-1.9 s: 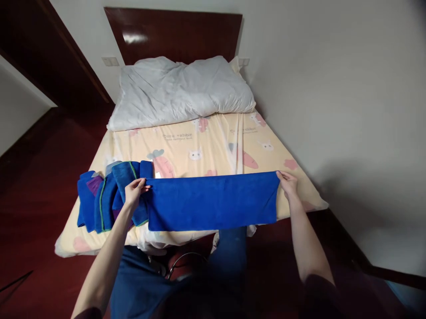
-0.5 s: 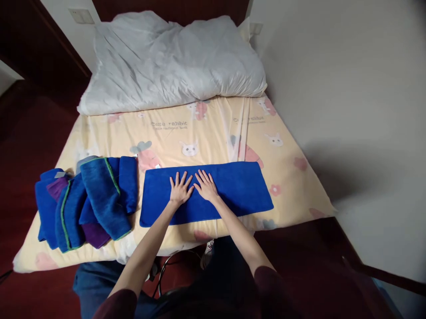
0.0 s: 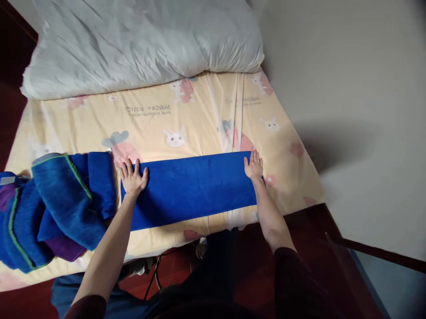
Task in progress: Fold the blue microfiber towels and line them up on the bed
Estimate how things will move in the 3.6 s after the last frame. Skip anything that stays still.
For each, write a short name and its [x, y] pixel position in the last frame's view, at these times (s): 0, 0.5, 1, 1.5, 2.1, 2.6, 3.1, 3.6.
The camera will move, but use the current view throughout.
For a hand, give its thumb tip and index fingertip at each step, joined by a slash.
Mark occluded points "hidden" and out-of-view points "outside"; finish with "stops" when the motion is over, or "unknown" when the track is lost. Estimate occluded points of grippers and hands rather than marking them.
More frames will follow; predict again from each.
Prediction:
blue microfiber towel: [194, 189] [195, 191] [196, 189] [199, 192] [197, 189] [196, 197] [193, 199] [193, 199]
left hand: [147, 169]/[137, 159] [158, 173]/[150, 160] [186, 206]/[187, 191] [146, 216]/[141, 201] [139, 219]/[132, 204] [139, 227]/[134, 212] [154, 281]/[157, 262] [154, 283]/[158, 265]
right hand: [245, 158]/[252, 151] [226, 161]/[232, 151] [187, 203]/[186, 189] [227, 199]/[231, 185] [254, 195]/[262, 185] [251, 201]/[258, 191] [197, 269]/[196, 255] [201, 227]/[197, 224]

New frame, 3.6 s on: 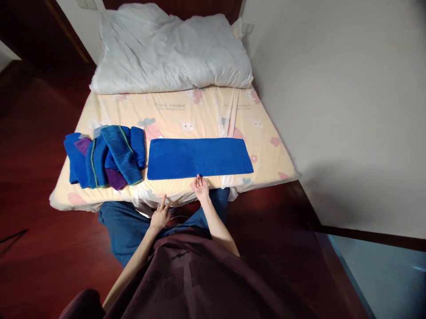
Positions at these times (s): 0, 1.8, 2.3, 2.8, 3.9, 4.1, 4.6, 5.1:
blue microfiber towel: [200, 158] [200, 155] [199, 157] [199, 156] [190, 130] [181, 133] [180, 124] [181, 137]
left hand: [169, 212]/[171, 204] [200, 136]/[197, 141] [200, 138]/[196, 142] [199, 137]/[198, 141] [152, 88]/[152, 97] [131, 85]/[133, 92] [118, 76]/[118, 69] [124, 85]/[122, 74]

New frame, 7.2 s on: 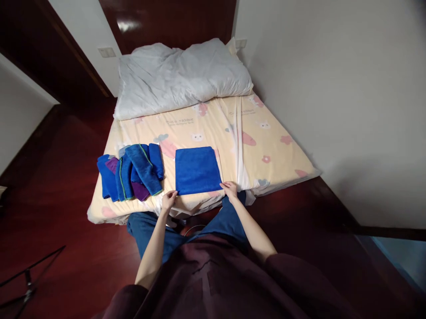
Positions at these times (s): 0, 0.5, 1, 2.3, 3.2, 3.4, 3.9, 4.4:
left hand: [177, 191]/[176, 192] [176, 195]/[175, 195] [178, 196]/[176, 195] [177, 197]/[176, 196] [187, 158]/[182, 152] [188, 159]/[182, 153] [192, 172]/[188, 165] [193, 176]/[189, 168]
right hand: [219, 183]/[224, 185] [225, 188]/[229, 188] [221, 189]/[224, 188] [213, 150]/[212, 150] [204, 155]/[206, 149] [204, 155]/[206, 148] [201, 168]/[204, 161] [202, 171]/[203, 164]

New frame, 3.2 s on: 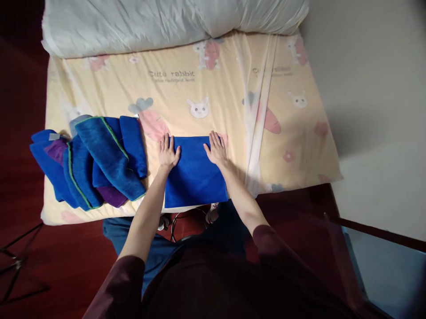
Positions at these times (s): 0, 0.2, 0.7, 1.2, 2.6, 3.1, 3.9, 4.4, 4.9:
blue microfiber towel: [196, 171] [195, 171] [195, 172] [195, 172] [195, 179] [194, 178] [195, 176] [195, 175] [194, 181]
left hand: [180, 147]/[172, 135] [182, 151]/[174, 139] [187, 172]/[181, 158] [188, 177]/[183, 164] [170, 214]/[178, 198] [166, 210]/[174, 198] [164, 197]/[166, 194] [165, 197]/[164, 195] [170, 205]/[169, 195]
right hand: [205, 145]/[210, 133] [206, 144]/[210, 133] [200, 166]/[205, 153] [201, 171]/[203, 159] [224, 205]/[217, 196] [227, 203]/[220, 194] [226, 193]/[224, 190] [225, 191]/[225, 189] [222, 198]/[221, 188]

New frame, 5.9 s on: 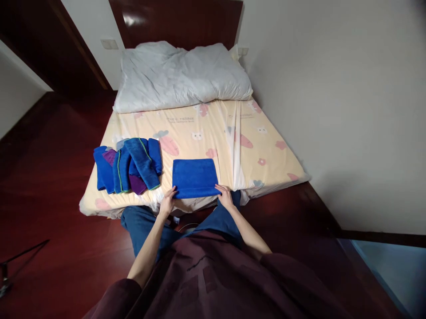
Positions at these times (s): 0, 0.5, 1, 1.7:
left hand: [173, 200]/[179, 192] [174, 190]/[173, 190] unknown
right hand: [221, 195]/[214, 188] [219, 187]/[219, 188] [219, 184]/[219, 187] [210, 192]/[208, 182]

